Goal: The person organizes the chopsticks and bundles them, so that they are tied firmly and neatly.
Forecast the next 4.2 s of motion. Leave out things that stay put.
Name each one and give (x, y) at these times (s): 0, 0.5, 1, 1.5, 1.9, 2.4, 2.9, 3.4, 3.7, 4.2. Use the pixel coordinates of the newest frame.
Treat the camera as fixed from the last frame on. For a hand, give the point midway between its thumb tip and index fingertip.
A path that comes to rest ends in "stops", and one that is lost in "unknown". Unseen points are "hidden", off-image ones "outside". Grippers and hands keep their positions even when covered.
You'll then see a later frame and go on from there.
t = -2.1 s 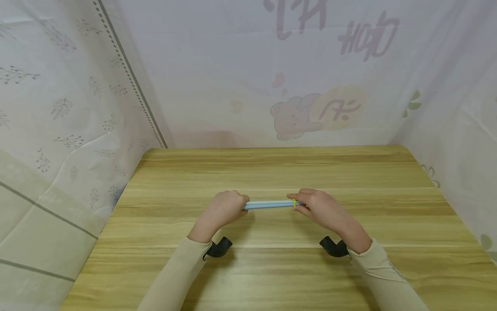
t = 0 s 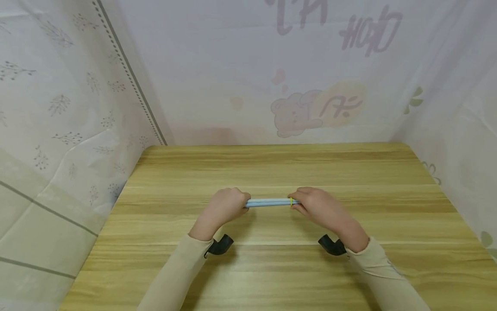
yellow rubber band: (292, 201) (291, 204) (288, 204) (286, 203) (288, 203) (288, 203) (286, 203) (285, 203) stops
right hand: (284, 205) (277, 203) (271, 204) (282, 209) (282, 208) (277, 207) (272, 206) (271, 205) (279, 206) (279, 206)

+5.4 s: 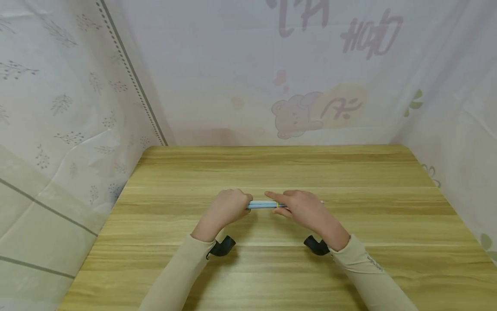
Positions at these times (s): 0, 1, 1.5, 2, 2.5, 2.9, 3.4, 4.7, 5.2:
right hand: (263, 205) (274, 208) (269, 206) (262, 204) (272, 204) (278, 204) (279, 206) (284, 211) (285, 215)

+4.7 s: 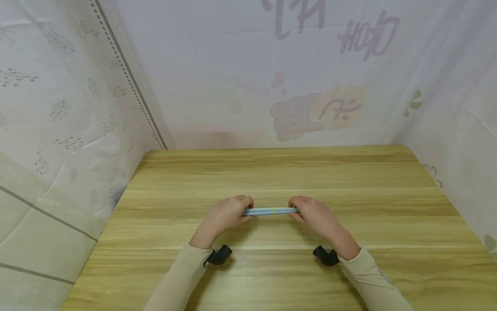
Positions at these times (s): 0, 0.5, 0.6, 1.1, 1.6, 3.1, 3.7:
bundle of light blue chopsticks: (272, 211) (272, 214) (271, 215) (271, 219) stops
yellow rubber band: (274, 211) (274, 214) (274, 215) (274, 219) stops
left hand: (245, 216) (246, 217) (246, 218) (247, 222) (247, 223) stops
right hand: (283, 214) (285, 217) (284, 219) (284, 221) (284, 224) (283, 226) (286, 223)

